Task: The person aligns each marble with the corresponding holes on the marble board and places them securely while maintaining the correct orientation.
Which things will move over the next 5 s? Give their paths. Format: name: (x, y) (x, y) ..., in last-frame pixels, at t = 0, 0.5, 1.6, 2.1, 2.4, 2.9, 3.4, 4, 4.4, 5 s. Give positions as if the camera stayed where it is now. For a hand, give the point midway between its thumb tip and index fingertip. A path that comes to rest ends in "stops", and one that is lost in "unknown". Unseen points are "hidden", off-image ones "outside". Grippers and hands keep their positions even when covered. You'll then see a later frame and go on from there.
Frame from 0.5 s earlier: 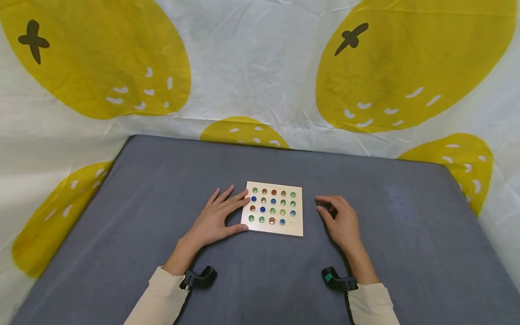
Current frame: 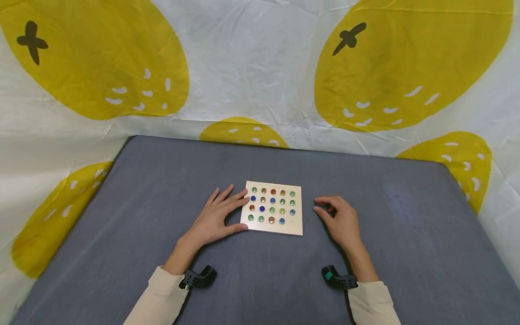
amber glass marble: (316, 204) (316, 203) (317, 203) (314, 203) (314, 203) (312, 204) (311, 205) (304, 209) (301, 211) (296, 214)
right hand: (321, 205) (321, 205) (322, 204) (320, 204) (319, 205) (317, 206) (316, 206) (310, 211) (308, 213) (302, 218)

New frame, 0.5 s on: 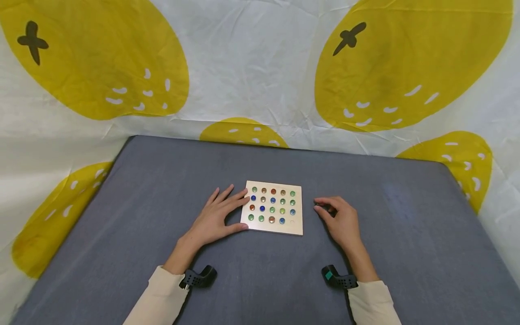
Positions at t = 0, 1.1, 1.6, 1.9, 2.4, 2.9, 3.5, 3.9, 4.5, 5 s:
amber glass marble: (316, 203) (317, 203) (315, 203) (314, 203) (313, 204) (311, 205) (304, 209) (301, 211) (296, 214) (293, 221)
right hand: (321, 205) (323, 203) (320, 204) (319, 205) (317, 205) (317, 206) (310, 211) (308, 213) (302, 218) (297, 223)

